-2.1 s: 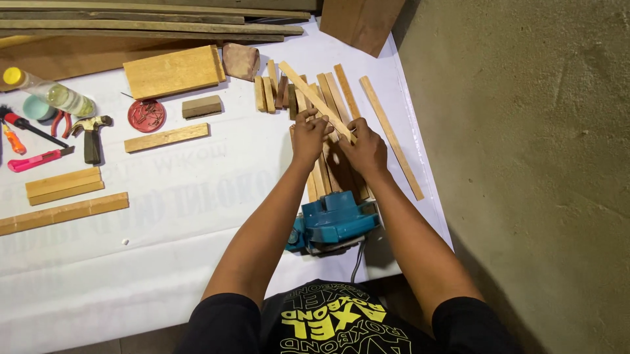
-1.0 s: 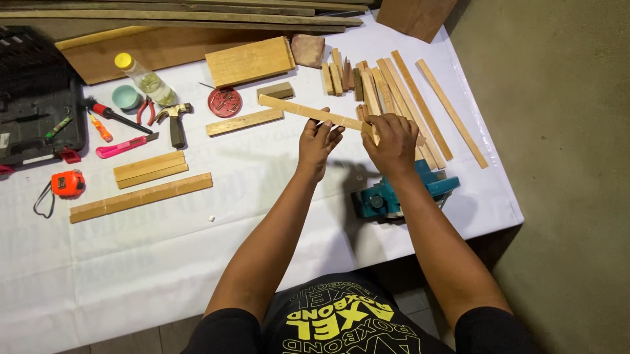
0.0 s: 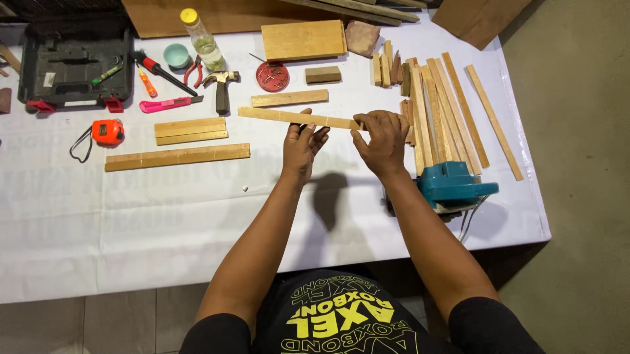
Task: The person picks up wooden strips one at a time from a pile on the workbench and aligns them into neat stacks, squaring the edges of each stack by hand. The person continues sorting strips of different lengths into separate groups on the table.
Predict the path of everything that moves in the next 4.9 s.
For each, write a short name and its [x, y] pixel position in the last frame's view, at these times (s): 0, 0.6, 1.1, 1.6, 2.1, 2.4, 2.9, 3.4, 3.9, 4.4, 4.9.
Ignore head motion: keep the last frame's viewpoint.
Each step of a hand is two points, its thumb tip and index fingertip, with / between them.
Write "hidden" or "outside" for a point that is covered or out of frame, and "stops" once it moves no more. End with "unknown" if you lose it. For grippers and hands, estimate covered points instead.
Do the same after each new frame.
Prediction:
light wooden strip with cross marks: [313, 120] [256, 124] [214, 133] [197, 150] [198, 165] [197, 164] [198, 162] [187, 169] stops
left hand: [312, 124]/[309, 111] [239, 127]/[243, 120] [179, 145]/[168, 137] [154, 156]/[149, 151] [155, 171]/[155, 166] [155, 170]/[155, 164] [156, 170]/[153, 163] [198, 169]/[194, 159] [269, 160]/[265, 149] [308, 161]/[305, 148] [364, 142]/[365, 129]
right hand: [353, 132]/[357, 119] [277, 136]/[280, 124] [225, 142]/[224, 132] [200, 154]/[197, 144] [203, 164]/[202, 157] [203, 164]/[201, 156] [206, 163]/[205, 157] [221, 162]/[221, 151] [288, 160]/[288, 148] [321, 161]/[323, 149] [372, 142]/[378, 128]

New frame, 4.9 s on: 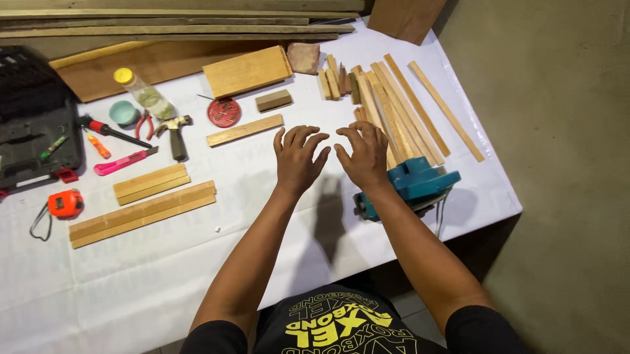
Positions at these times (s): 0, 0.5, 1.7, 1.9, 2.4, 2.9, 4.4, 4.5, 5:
orange-brown wooden strip: [417, 104] [417, 104] [417, 104] [417, 104] [439, 94] [449, 64] [449, 54] [443, 58] [431, 81]
left hand: [328, 149]/[325, 137] [405, 108]/[405, 94] [443, 89]/[443, 81] [435, 94]/[436, 87] [430, 98]/[431, 96] [445, 78]/[448, 68] [438, 75]/[424, 65] [432, 80]/[423, 79] [412, 112]/[409, 95]
right hand: [336, 148]/[339, 133] [415, 109]/[419, 92] [446, 100]/[451, 86] [439, 105]/[445, 97] [434, 111]/[441, 109] [443, 94]/[449, 94] [448, 92]/[440, 89] [441, 94]/[435, 92] [423, 113]/[427, 99]

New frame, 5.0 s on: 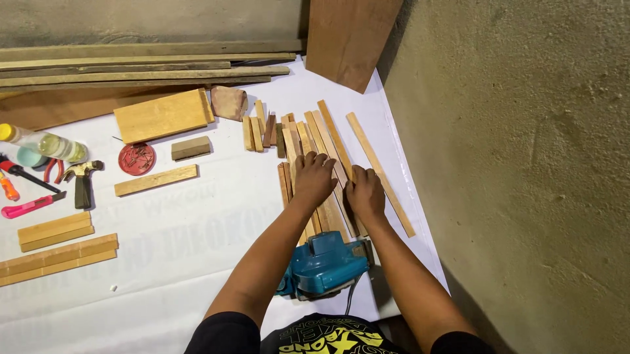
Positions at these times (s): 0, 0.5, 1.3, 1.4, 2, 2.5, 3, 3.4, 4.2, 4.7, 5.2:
long tan wooden strip: [381, 174] [381, 174] [381, 174] [381, 174] [381, 174] [381, 174] [381, 174] [381, 174] [392, 169] [360, 166] [313, 176]
left hand: [335, 181]/[333, 161] [334, 184]/[329, 163] [333, 162]/[332, 149] [333, 164]/[331, 153] [338, 156]/[331, 146] [340, 163]/[335, 149] [345, 171]/[341, 152] [375, 169]/[376, 154] [381, 162]/[391, 155] [346, 167]/[351, 153] [299, 176]/[293, 157]
right hand: [349, 182]/[354, 167] [343, 186]/[350, 182] [339, 192]/[349, 178] [341, 193]/[345, 179] [342, 184]/[346, 170] [341, 180]/[347, 163] [348, 182]/[351, 170] [378, 180]/[384, 167] [395, 175]/[397, 165] [369, 185]/[380, 169] [332, 202]/[334, 187]

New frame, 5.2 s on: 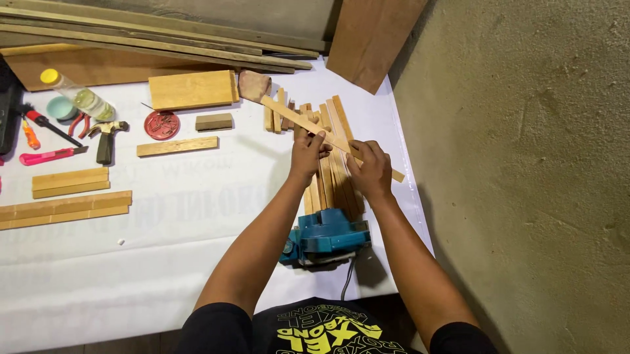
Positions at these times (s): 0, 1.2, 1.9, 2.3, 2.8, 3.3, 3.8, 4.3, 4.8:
long tan wooden strip: [333, 139] [278, 147] [184, 175] [153, 190] [111, 200] [78, 210] [84, 207] [84, 207] [79, 209]
left hand: [323, 133]/[319, 120] [258, 148]/[262, 146] [163, 182]/[176, 189] [121, 206]/[113, 194] [77, 213]/[67, 204] [44, 221]/[39, 212] [57, 216]/[56, 206] [63, 215]/[60, 207] [66, 217]/[55, 192]
right hand: [349, 155]/[352, 142] [288, 157]/[287, 151] [171, 191]/[165, 180] [152, 200]/[145, 191] [110, 205]/[104, 199] [80, 216]/[74, 211] [83, 207]/[81, 203] [90, 209]/[86, 203] [91, 212]/[85, 203]

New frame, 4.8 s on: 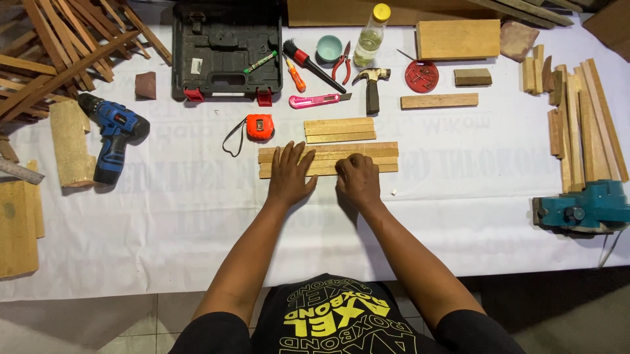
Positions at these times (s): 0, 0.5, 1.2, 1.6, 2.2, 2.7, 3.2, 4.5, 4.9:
long tan wooden strip: [329, 171] [328, 171] [312, 176] stops
left hand: [316, 177]/[312, 150] [315, 177]/[310, 150] [360, 175]/[362, 153] [365, 172]/[366, 153] [362, 177]/[363, 155] [386, 188]/[388, 164] [453, 193]/[461, 168] [589, 161]/[602, 139] [566, 159]/[567, 146]
right hand: [340, 175]/[339, 166] [343, 175]/[342, 144] [385, 165]/[391, 143] [386, 161]/[392, 142] [384, 165]/[392, 144] [394, 181]/[406, 162] [461, 193]/[472, 174] [610, 159]/[625, 139] [586, 160]/[588, 151]

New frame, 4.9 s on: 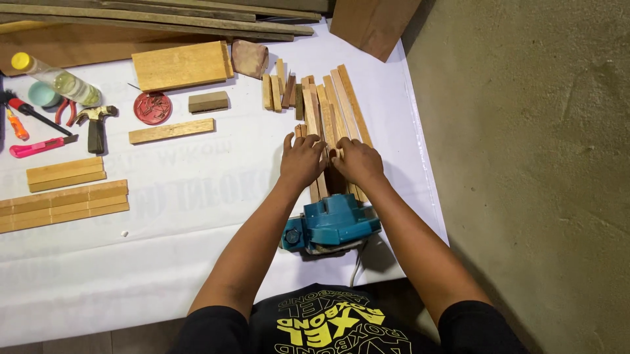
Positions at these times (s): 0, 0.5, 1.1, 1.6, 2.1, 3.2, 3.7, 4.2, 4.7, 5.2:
yellowish grained wooden strip: [340, 132] [340, 140] [341, 138] [336, 138] [332, 153] [332, 153] hidden hidden hidden hidden
left hand: [324, 159]/[323, 144] [321, 159]/[322, 144] [322, 158]/[320, 132] [304, 157]/[298, 142] [241, 170]/[236, 153] [35, 224]/[14, 209] outside outside outside outside
right hand: [335, 159]/[341, 147] [333, 167]/[348, 158] [334, 165]/[351, 150] [321, 167]/[327, 151] [247, 167]/[248, 145] [34, 226]/[24, 207] outside outside outside outside

